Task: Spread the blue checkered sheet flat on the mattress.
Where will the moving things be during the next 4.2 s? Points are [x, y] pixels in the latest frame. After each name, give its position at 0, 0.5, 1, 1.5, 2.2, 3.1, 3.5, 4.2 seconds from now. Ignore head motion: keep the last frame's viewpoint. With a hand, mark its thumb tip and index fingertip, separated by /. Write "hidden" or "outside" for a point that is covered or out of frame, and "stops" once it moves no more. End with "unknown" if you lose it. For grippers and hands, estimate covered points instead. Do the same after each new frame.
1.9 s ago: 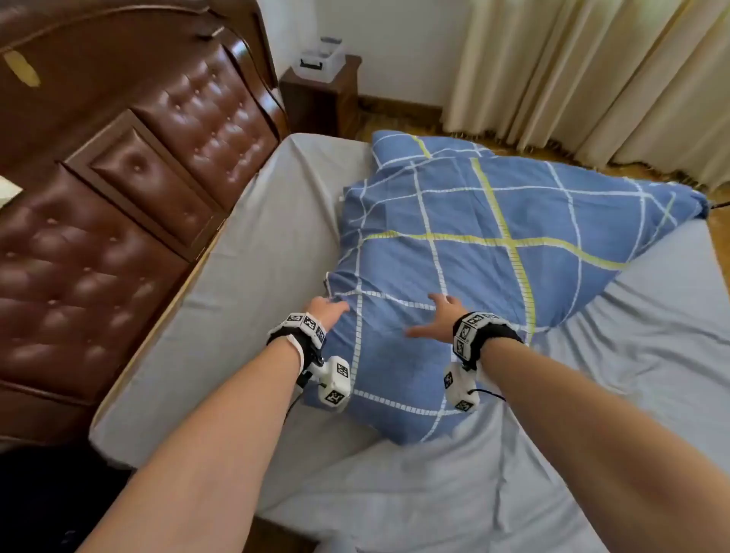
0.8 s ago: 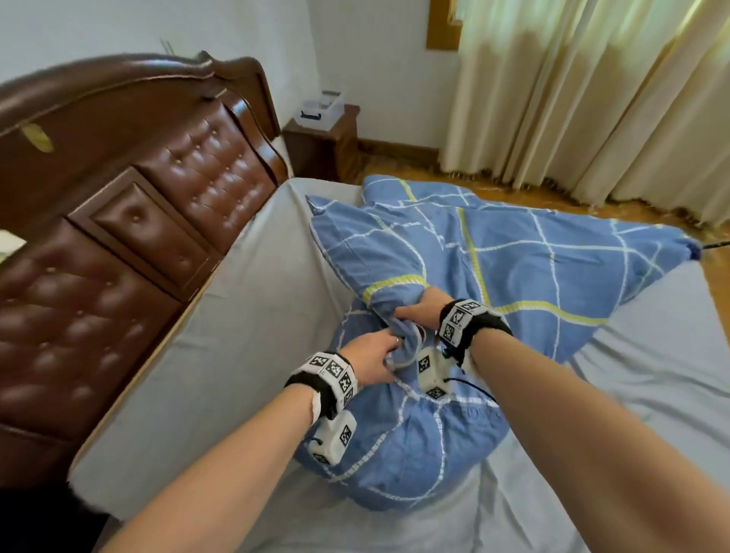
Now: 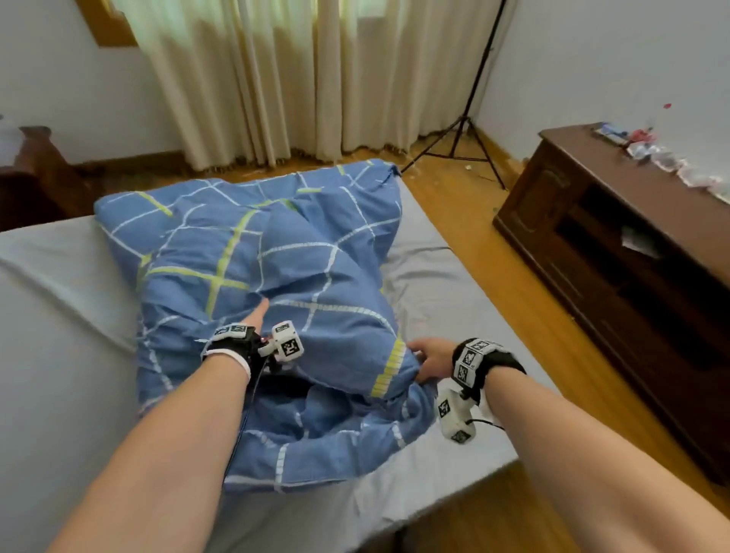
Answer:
blue checkered duvet cover with quilt inside: [274, 302] [353, 314] [532, 354] [531, 351] [352, 292] [352, 292] [352, 292] [264, 285]
left hand: [267, 299]/[269, 320] [449, 357]/[425, 385] [649, 431]/[641, 398] [601, 459]/[564, 446] [658, 537]/[612, 497] [173, 466]/[167, 456] [172, 355]/[169, 353] [133, 313]/[144, 343]
right hand: [420, 379]/[398, 363] [514, 441]/[498, 419] [679, 357]/[645, 347] outside/[720, 343] [689, 462]/[698, 473] [264, 396]/[282, 370] [221, 321]/[259, 289] [212, 364]/[202, 372]

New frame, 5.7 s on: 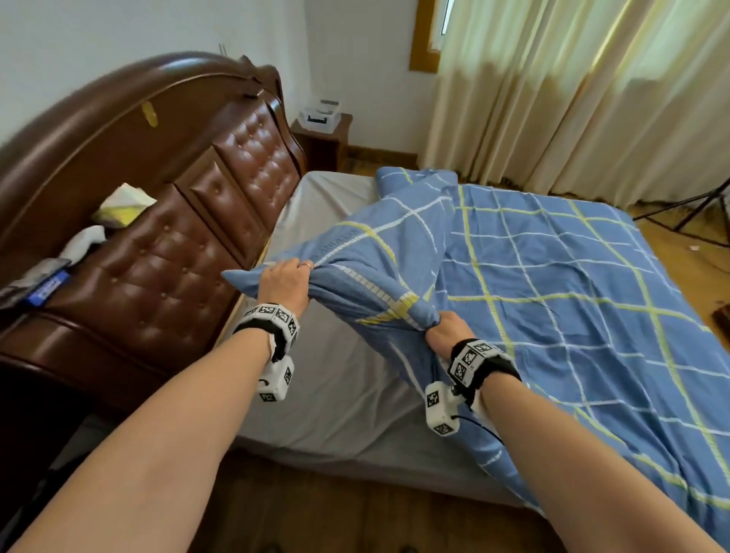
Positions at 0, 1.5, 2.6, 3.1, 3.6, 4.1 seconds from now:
blue checkered duvet cover with quilt inside: [508, 296] [446, 311] [446, 311] [446, 311] [685, 400] [481, 268]
left hand: [303, 288]/[308, 272] outside outside outside outside outside
right hand: [431, 331]/[424, 333] outside outside outside outside outside

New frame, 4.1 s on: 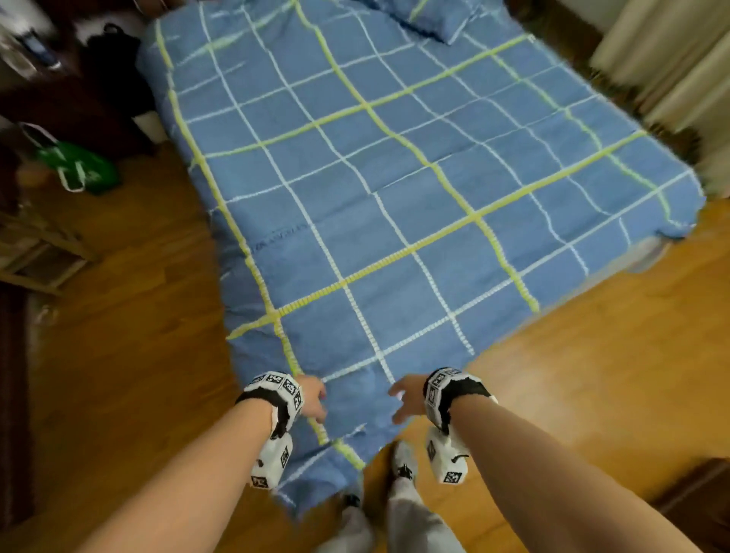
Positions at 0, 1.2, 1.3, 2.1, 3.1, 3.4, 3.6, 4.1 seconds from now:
blue checkered duvet cover with quilt inside: [394, 171] [394, 171] [394, 171] [394, 171] [394, 171] [394, 171] [394, 171] [461, 13]
left hand: [324, 419]/[321, 394] outside outside outside outside outside outside outside/[474, 4]
right hand: [395, 416]/[393, 391] outside outside outside outside outside outside outside

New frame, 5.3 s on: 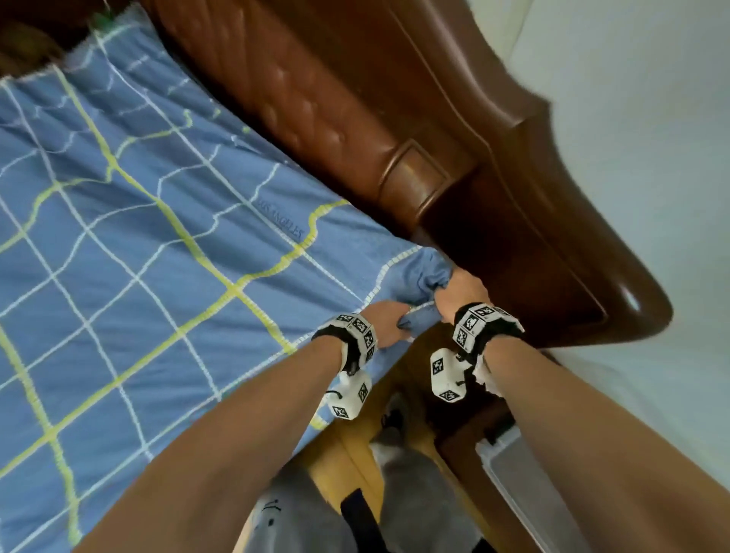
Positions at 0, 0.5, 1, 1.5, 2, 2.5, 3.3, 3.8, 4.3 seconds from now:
blue checkered duvet cover with quilt inside: [160, 262] [52, 292] stops
left hand: [410, 335]/[405, 323] [255, 330]/[255, 307] outside outside outside outside outside outside outside
right hand: [445, 288]/[444, 287] [315, 300]/[317, 293] outside outside outside outside outside outside outside

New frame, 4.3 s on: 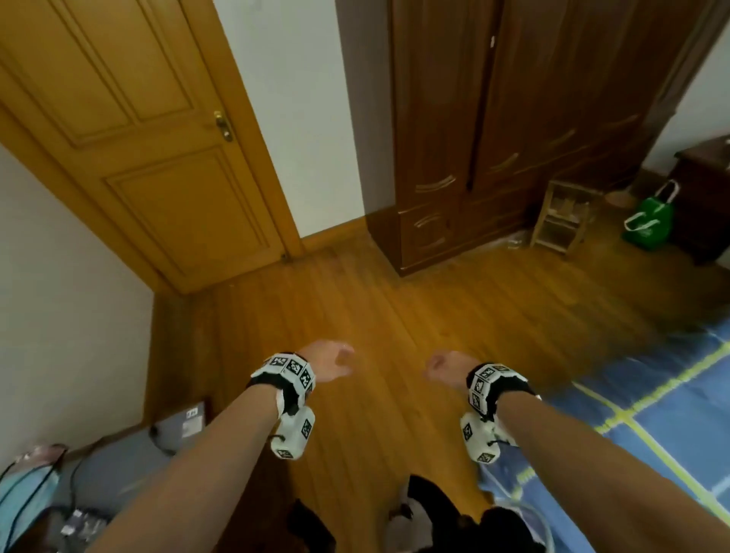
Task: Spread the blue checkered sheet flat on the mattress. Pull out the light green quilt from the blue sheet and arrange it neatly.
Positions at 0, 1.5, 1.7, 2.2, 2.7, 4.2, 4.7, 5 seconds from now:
blue checkered duvet cover with quilt inside: [650, 428] [650, 428] [650, 428] [650, 428] [650, 428] outside outside outside
left hand: [352, 369]/[355, 348] [706, 126]/[710, 131] outside outside [674, 304]/[682, 322] outside outside outside
right hand: [422, 373]/[427, 366] outside outside [684, 253]/[673, 261] [616, 324]/[604, 329] outside outside outside

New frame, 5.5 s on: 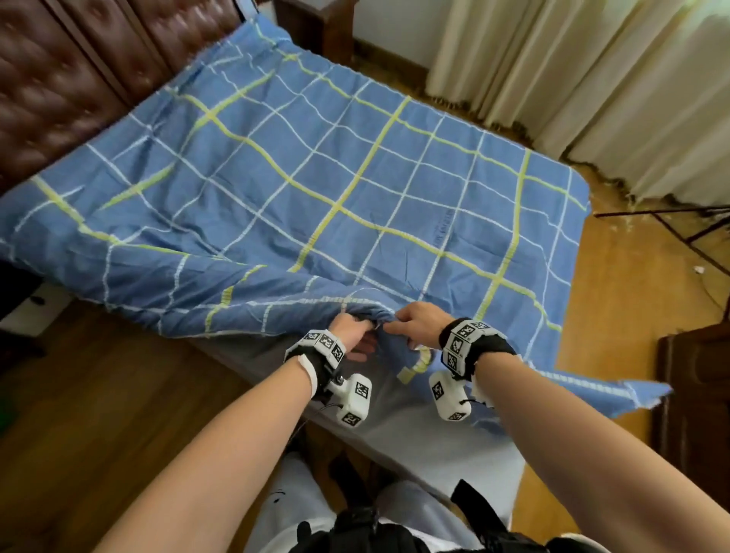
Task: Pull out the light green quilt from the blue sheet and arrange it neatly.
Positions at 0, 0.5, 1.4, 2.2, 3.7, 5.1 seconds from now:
blue checkered duvet cover with quilt inside: [336, 211] [361, 241] [357, 249] [352, 242] [303, 234] [261, 208]
left hand: [376, 323]/[379, 336] [362, 371]/[368, 376] [372, 392]/[377, 402] [314, 399]/[320, 414] [259, 368]/[259, 381] [244, 311]/[243, 320]
right hand: [386, 326]/[411, 334] [367, 367]/[379, 358] [359, 370]/[358, 367] [371, 333]/[392, 343] [311, 306]/[322, 314] [252, 289]/[257, 289]

